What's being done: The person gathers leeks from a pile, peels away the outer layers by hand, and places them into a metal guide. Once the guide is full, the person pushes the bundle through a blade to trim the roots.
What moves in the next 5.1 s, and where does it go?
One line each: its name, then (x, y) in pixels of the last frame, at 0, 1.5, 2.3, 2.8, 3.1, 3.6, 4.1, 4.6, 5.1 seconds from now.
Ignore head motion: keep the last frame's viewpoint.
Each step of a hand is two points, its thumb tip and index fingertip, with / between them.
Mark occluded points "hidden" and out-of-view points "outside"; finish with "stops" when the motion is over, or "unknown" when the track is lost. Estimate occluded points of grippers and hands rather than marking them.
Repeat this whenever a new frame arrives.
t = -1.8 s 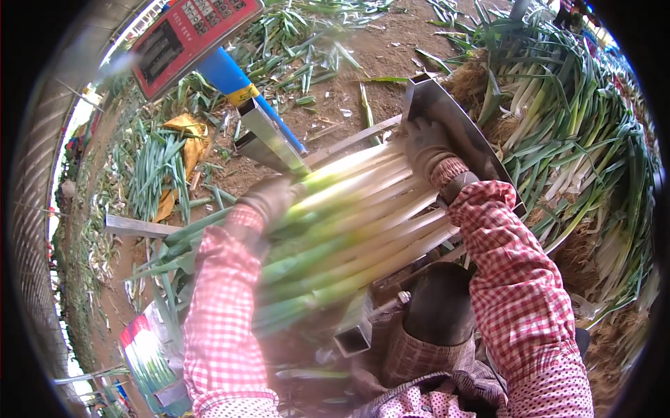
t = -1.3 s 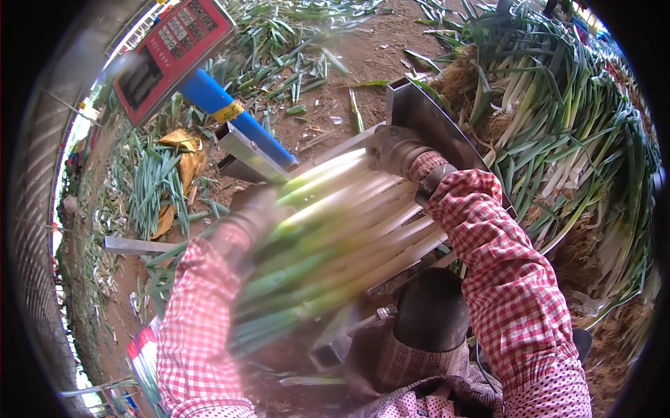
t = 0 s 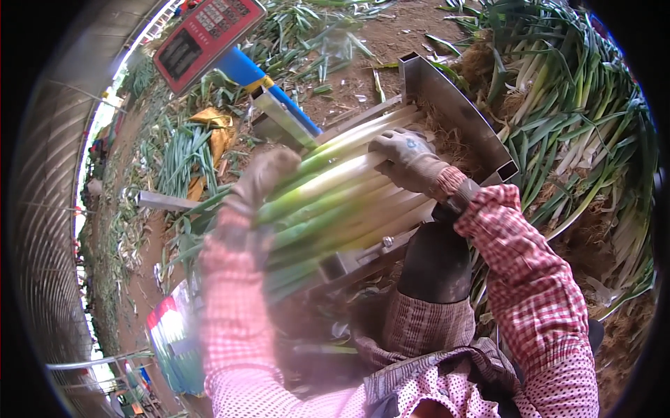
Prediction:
bundle of peeled leeks: (325, 178) (335, 184) (359, 191) stops
bunch of leeks with long roots: hidden hidden (508, 256) (473, 242) (486, 257) (544, 194) (507, 204) (521, 184) (556, 191)
left hand: (292, 159)/(301, 165) (295, 159)/(287, 161) (517, 243)/(509, 244) (486, 231)/(487, 240) (500, 258)/(493, 255) (568, 178)/(551, 163) (523, 195)/(510, 185) (563, 183)/(556, 175) (579, 196)/(568, 174)
right hand: (382, 164)/(377, 153) (367, 149)/(366, 135) (502, 272)/(504, 267) (483, 273)/(480, 273) (474, 300)/(475, 294) (466, 338)/(466, 330) (463, 260)/(461, 246) (504, 298)/(500, 289) (535, 300)/(554, 263)

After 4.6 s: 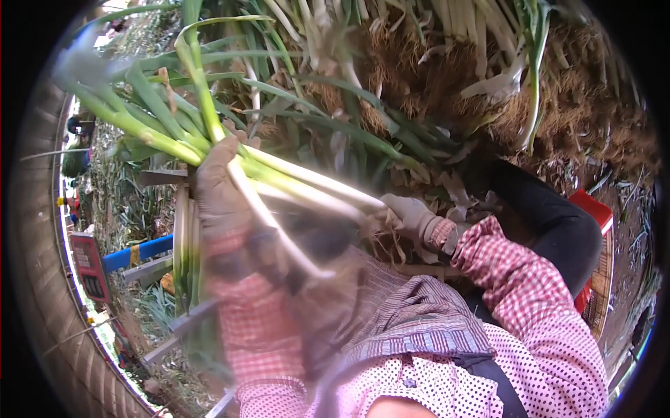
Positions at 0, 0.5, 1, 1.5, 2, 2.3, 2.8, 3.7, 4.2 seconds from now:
bunch of leeks with long roots: (236, 165) (227, 153) (328, 126) (371, 133) (363, 108) (351, 123) (360, 118) (325, 216) (336, 197)
left hand: (229, 137)/(235, 128) (241, 125)/(232, 119) (332, 129)/(306, 109) (359, 206)/(350, 194) (335, 290)/(319, 298) (372, 283)/(357, 290) (375, 311)/(346, 308) (338, 254)/(323, 221) (350, 205)/(379, 206)
right hand: (382, 213)/(378, 206) (383, 201)/(380, 142) (331, 211)/(332, 172) (359, 144)/(350, 144) (347, 113)/(343, 116) (332, 119)/(333, 120) (340, 127)/(343, 125) (329, 234)/(343, 200) (343, 201)/(338, 192)

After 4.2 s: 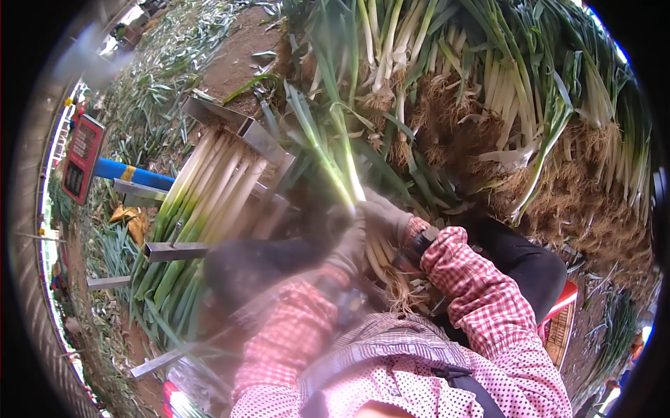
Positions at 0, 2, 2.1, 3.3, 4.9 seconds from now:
bunch of leeks with long roots: (354, 199) (297, 173) (292, 161) (363, 136) (320, 141)
left hand: (364, 209)/(385, 221) (303, 180)/(310, 174) (307, 155)/(320, 150) (378, 131)/(388, 138) (328, 139)/(336, 139)
right hand: (360, 203)/(356, 196) (428, 222)/(429, 216) (418, 212)/(419, 207) (392, 181)/(384, 180) (374, 165)/(377, 163)

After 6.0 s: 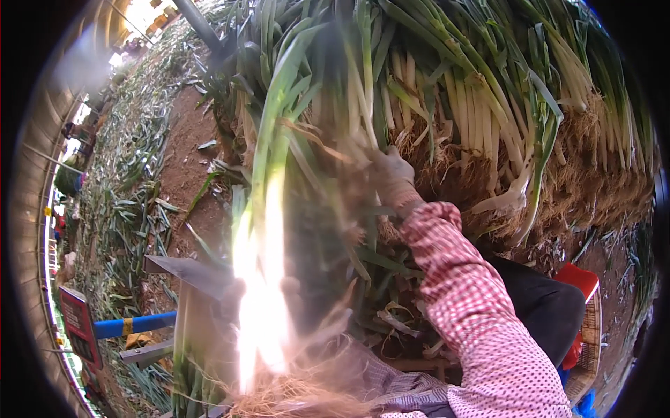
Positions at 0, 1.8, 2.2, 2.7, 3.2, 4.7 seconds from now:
bunch of leeks with long roots: (262, 272) (379, 326) (365, 317) (382, 331) (391, 341) outside
left hand: (239, 280)/(291, 263) (356, 295)/(385, 289) (413, 308)/(415, 312) (412, 297)/(414, 297) (441, 317)/(420, 320) (378, 414)/(372, 399)
right hand: (370, 170)/(372, 154) (430, 252)/(429, 246) (341, 185)/(347, 176) (460, 306)/(451, 260) (432, 356)/(419, 354) (478, 388)/(449, 366)

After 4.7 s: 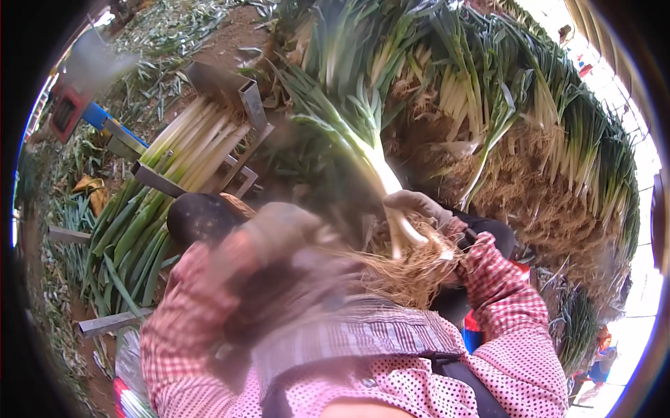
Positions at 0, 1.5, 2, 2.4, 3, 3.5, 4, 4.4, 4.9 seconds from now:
bunch of leeks with long roots: (382, 178) (106, 172) (160, 174) (152, 169) (174, 163) (189, 139) stops
bunch of thick leeks: hidden hidden hidden hidden hidden (383, 74) (361, 88) (390, 124) (347, 79)
left hand: (316, 249)/(316, 233) (62, 252)/(69, 226) (113, 279)/(118, 289) (107, 193)/(105, 202) (119, 201)/(113, 211) (350, 104)/(348, 103) (358, 98)/(359, 97) (368, 117)/(373, 123) (360, 76)/(351, 76)
right hand: (423, 228)/(401, 196) (187, 117)/(162, 107) (221, 114)/(207, 104) (196, 142)/(190, 114) (209, 142)/(208, 130) (373, 108)/(379, 103) (342, 151)/(334, 157) (379, 127)/(368, 134) (357, 201)/(366, 195)

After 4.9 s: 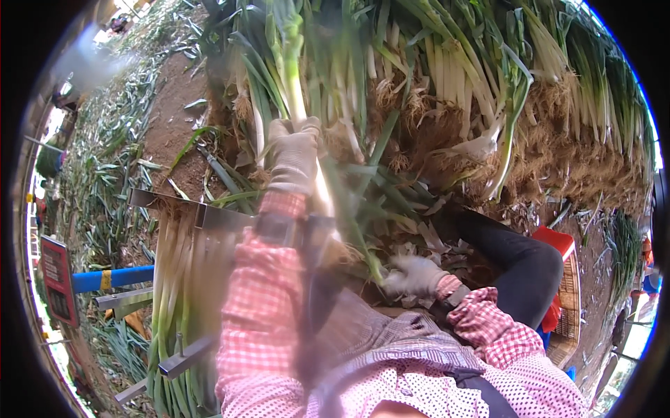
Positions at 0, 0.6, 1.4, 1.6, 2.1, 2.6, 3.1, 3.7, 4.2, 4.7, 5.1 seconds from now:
bunch of thick leeks: (301, 131) (259, 132) (291, 144) (238, 159) (249, 147) (261, 135) (303, 146) (274, 135) (276, 133) (261, 134) (239, 143)
left hand: (316, 119)/(304, 122) (271, 107)/(278, 120) (294, 118)/(298, 120) (246, 135)/(242, 130) (263, 135)/(254, 136) (283, 130)/(272, 124) (313, 127)/(319, 128) (274, 121)/(283, 122) (278, 109)/(287, 109) (269, 115)/(276, 115) (243, 127)/(247, 129)
right hand: (380, 272)/(386, 250) (353, 190)/(356, 185) (372, 262)/(387, 266) (384, 271)/(386, 259) (325, 209)/(329, 195) (350, 119)/(364, 116) (337, 204)/(329, 180) (357, 211)/(356, 194) (344, 230)/(343, 232) (342, 212)/(331, 191) (367, 254)/(360, 243)

